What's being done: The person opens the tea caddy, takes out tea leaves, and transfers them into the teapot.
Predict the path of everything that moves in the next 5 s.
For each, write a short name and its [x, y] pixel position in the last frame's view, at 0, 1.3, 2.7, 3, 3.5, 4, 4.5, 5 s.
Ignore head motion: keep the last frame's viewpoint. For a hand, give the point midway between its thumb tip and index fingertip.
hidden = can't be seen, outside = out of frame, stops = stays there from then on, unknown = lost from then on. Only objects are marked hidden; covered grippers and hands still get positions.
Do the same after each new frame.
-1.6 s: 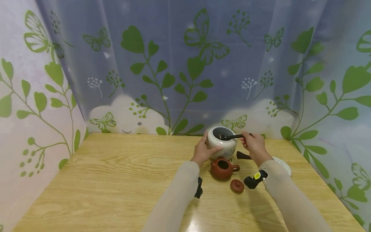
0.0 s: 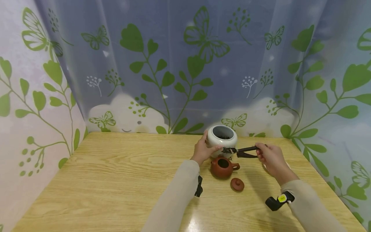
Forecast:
dark wooden tea scoop: [243, 150] [239, 155] [234, 134] [231, 135] [232, 135] [232, 136] [235, 136] [238, 135]
right hand: [250, 143] [241, 145] [235, 129] [229, 133] [229, 134] [232, 133] [236, 132] [242, 131]

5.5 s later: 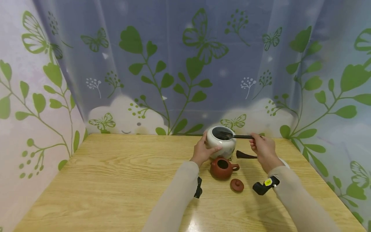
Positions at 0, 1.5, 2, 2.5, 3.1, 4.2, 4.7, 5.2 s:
dark wooden tea scoop: [242, 137] [241, 157] [238, 156] [241, 156] [260, 165] [253, 182] stops
right hand: [248, 133] [246, 149] [241, 147] [246, 149] [265, 160] [258, 182] stops

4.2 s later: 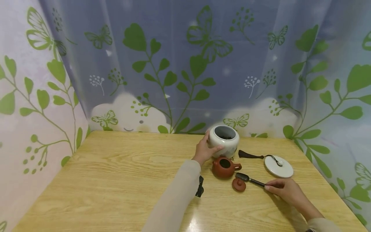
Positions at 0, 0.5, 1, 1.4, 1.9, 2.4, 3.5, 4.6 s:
small red clay teapot lid: [239, 185] [239, 185] [239, 185] [239, 185] [239, 185] [238, 185] [239, 184] [225, 162]
left hand: [214, 136] [214, 136] [214, 137] [212, 142] [212, 153] [218, 160] stops
right hand: [261, 182] [260, 184] [261, 183] [257, 177] [243, 176] [235, 179] [236, 178] [224, 157]

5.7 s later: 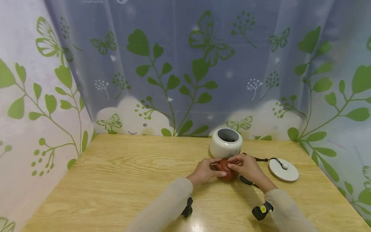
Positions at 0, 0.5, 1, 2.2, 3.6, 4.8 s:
white tea caddy lid with tassel: [283, 169] [283, 169] [283, 169] [283, 169] [263, 150] [235, 131]
left hand: [222, 163] [211, 147] [212, 137] [219, 137] stops
right hand: [226, 161] [243, 156] [271, 155] [278, 162] [263, 143] [236, 125]

